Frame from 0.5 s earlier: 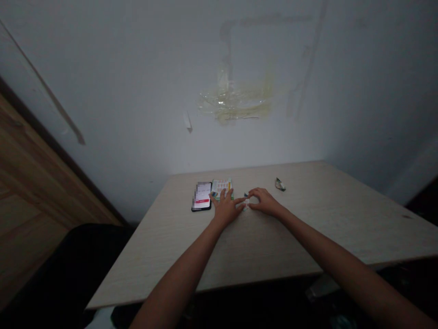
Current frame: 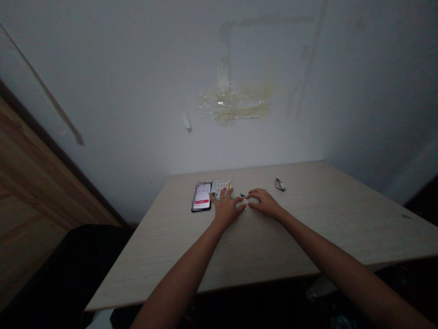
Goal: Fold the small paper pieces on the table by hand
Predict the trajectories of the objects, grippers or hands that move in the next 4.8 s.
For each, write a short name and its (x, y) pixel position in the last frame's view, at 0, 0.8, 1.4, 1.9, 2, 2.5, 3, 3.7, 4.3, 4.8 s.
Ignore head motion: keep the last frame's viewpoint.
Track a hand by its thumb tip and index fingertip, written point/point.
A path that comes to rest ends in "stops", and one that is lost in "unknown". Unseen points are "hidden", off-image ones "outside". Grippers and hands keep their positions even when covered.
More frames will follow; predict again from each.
small folded printed paper piece: (245, 201) (245, 202) (245, 202) (245, 202) (245, 202) (246, 202) (246, 201) (247, 195) stops
left hand: (246, 206)/(243, 200) (244, 204)/(243, 199) (244, 204)/(242, 200) (244, 204)/(242, 200) (244, 204)/(243, 200) (244, 205)/(245, 200) (245, 207)/(244, 201) (247, 203)/(245, 196) (246, 197)/(246, 191) (244, 198)/(242, 195)
right hand: (249, 204)/(247, 199) (248, 208)/(246, 199) (248, 206)/(246, 199) (248, 209)/(246, 199) (247, 210)/(246, 199) (251, 202)/(247, 195) (251, 203)/(247, 195) (249, 199)/(249, 192) (247, 196)/(245, 190) (246, 197)/(247, 193)

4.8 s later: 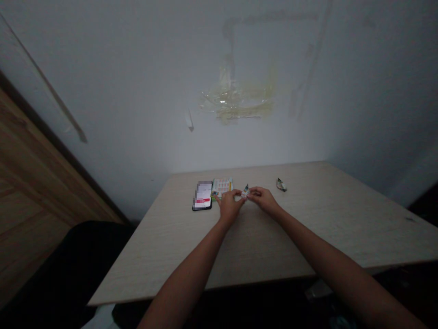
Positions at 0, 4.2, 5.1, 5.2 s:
small folded printed paper piece: (281, 185) hidden (261, 189) (261, 190)
right hand: (247, 196)/(247, 193) (271, 190)/(272, 180) (261, 194)/(258, 192) (261, 192)/(259, 191)

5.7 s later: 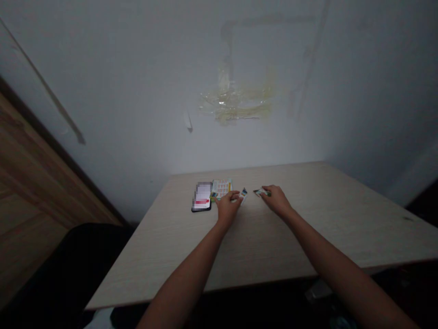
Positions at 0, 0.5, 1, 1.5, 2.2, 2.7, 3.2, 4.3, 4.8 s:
small folded printed paper piece: (243, 194) (244, 195) (245, 196) (245, 195) (245, 196) (245, 197) stops
small folded printed paper piece: (261, 192) (256, 196) (254, 195) (252, 198) stops
right hand: (261, 194)/(262, 187) (260, 191)/(260, 193) (260, 193)/(260, 196) (253, 193)/(256, 195) (252, 199)/(249, 190) (251, 200)/(249, 194) (249, 200)/(249, 195) (251, 206)/(249, 191) (253, 203)/(252, 194)

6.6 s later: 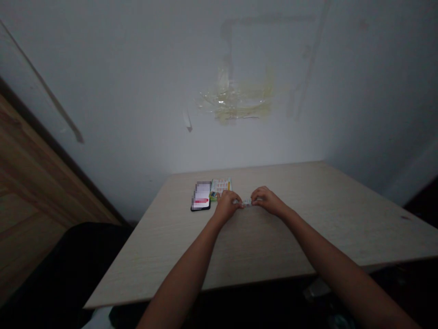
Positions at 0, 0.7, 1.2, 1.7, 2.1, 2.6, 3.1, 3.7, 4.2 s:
left hand: (243, 206)/(242, 203) (242, 203)/(242, 203) (244, 201)/(243, 200) (241, 200)/(241, 200) (241, 201)/(241, 203) (241, 199)/(240, 200) (244, 201)/(241, 205) (240, 199)/(238, 203) (239, 196)/(238, 199)

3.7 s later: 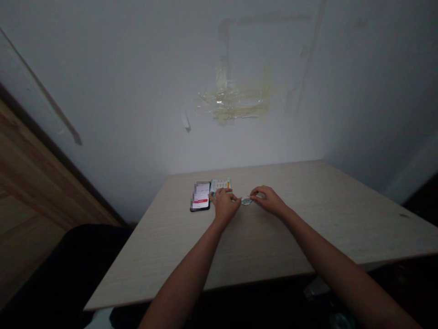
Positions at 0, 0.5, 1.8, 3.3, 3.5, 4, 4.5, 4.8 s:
small folded printed paper piece: (246, 201) (245, 201) (268, 184) hidden (276, 185) stops
small folded printed paper piece: (247, 201) (246, 201) (268, 184) hidden (276, 185) stops
left hand: (240, 199)/(238, 203) (239, 196)/(238, 199) (238, 202)/(234, 194) (236, 200)/(233, 193) (234, 198)/(231, 190) (233, 198)/(230, 193) (233, 195)/(231, 197) (238, 194)/(237, 195)
right hand: (251, 198)/(251, 197) (251, 201)/(251, 201) (272, 187)/(274, 188) (268, 189)/(267, 183) (254, 198)/(250, 189) (252, 201)/(248, 194) (252, 201)/(248, 195) (253, 198)/(248, 191)

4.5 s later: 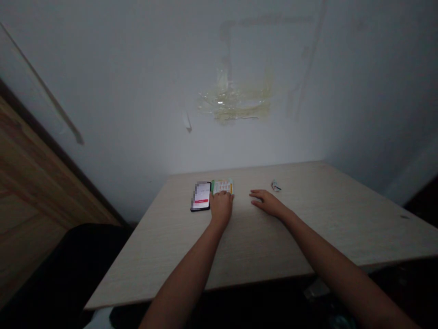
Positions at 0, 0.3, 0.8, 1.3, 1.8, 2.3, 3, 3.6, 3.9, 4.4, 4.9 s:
printed paper sheet with yellow stripe: (224, 187) (229, 187) (238, 190) (246, 192) (246, 194) stops
left hand: (233, 195)/(231, 198) (238, 194)/(237, 195) (245, 199)/(245, 199) (238, 197)/(234, 191) (237, 198)/(232, 194) (236, 197)/(234, 195) (245, 207)/(244, 201) (245, 206)/(245, 203) stops
right hand: (253, 202)/(249, 195) (254, 198)/(248, 192) (255, 201)/(245, 198) (259, 197)/(254, 196) (254, 199)/(252, 195) (253, 201)/(251, 196) (255, 211)/(251, 199) (253, 204)/(252, 202) (254, 200)/(256, 202) (253, 197)/(254, 195) (253, 202)/(250, 200)

